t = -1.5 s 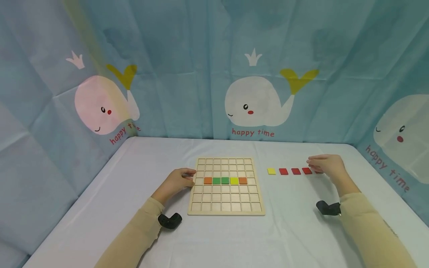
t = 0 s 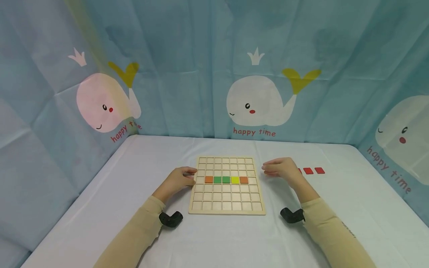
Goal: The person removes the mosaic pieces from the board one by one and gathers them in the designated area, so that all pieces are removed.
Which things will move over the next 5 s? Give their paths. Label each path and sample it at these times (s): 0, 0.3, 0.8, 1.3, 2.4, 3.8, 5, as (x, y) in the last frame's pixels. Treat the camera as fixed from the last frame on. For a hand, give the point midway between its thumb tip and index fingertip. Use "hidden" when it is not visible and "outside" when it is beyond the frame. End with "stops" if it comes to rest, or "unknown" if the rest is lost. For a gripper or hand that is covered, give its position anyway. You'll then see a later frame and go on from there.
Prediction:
orange square tile: (244, 180) (244, 180) (244, 180) (243, 179) (244, 179) (244, 179) (256, 180)
right hand: (260, 167) (253, 171) (245, 177) (243, 179) (243, 179) (243, 178) (255, 178)

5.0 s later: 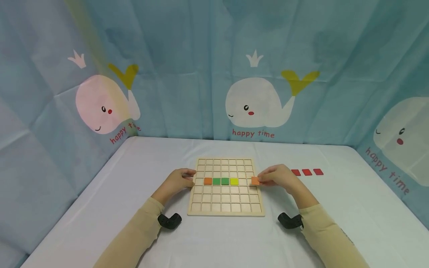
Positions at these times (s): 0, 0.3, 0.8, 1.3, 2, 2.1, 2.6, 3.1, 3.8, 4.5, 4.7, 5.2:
orange square tile: (255, 181) (262, 181) (272, 184) stops
right hand: (254, 179) (261, 181) (271, 183) (274, 181) (274, 181) (274, 181) (275, 182) (275, 176) (257, 173) (243, 173) (240, 173) (235, 177)

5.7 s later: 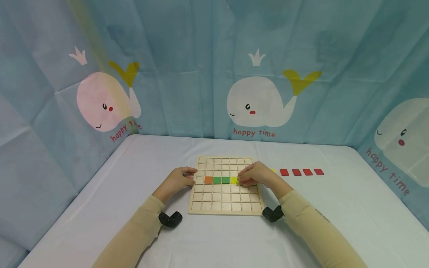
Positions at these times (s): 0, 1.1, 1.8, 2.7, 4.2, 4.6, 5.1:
yellow square tile: (235, 180) (235, 179) (234, 180) (247, 177) (275, 179) (282, 180) (287, 180)
right hand: (234, 179) (232, 179) (232, 178) (245, 174) (273, 177) (280, 178) (287, 178)

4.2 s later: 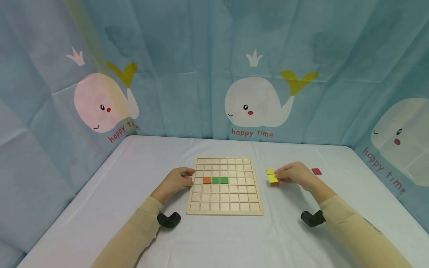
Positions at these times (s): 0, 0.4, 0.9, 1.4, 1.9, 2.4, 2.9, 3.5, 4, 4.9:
yellow square tile: (273, 179) (280, 179) (285, 180) stops
right hand: (272, 177) (278, 178) (284, 178) (286, 180) (286, 180) (286, 180) (280, 173) (261, 172) (252, 172) (236, 173)

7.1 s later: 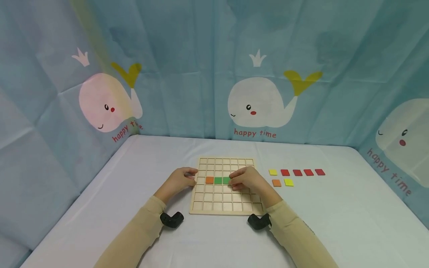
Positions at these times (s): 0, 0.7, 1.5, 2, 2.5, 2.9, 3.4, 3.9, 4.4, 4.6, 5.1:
green square tile: (227, 180) (227, 180) (227, 180) (227, 180) (227, 181) (227, 180) (231, 177) (238, 177) (243, 176) (247, 176) (258, 177)
right hand: (225, 181) (225, 180) (225, 179) (225, 178) (224, 178) (224, 178) (229, 175) (235, 174) (241, 174) (245, 173) (256, 174)

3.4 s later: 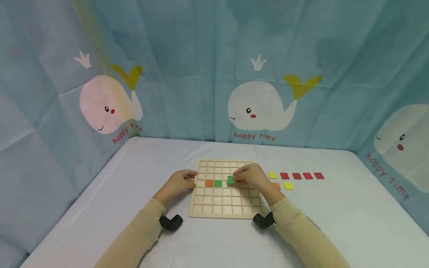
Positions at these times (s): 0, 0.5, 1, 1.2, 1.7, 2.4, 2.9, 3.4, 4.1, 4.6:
green square tile: (231, 179) (238, 179) (243, 178) (247, 179) (258, 180) (270, 178) (277, 179) (287, 179) (300, 182) (301, 185)
right hand: (229, 177) (235, 177) (241, 177) (245, 176) (256, 176) (267, 175) (276, 175) (286, 177) (300, 181) (302, 183)

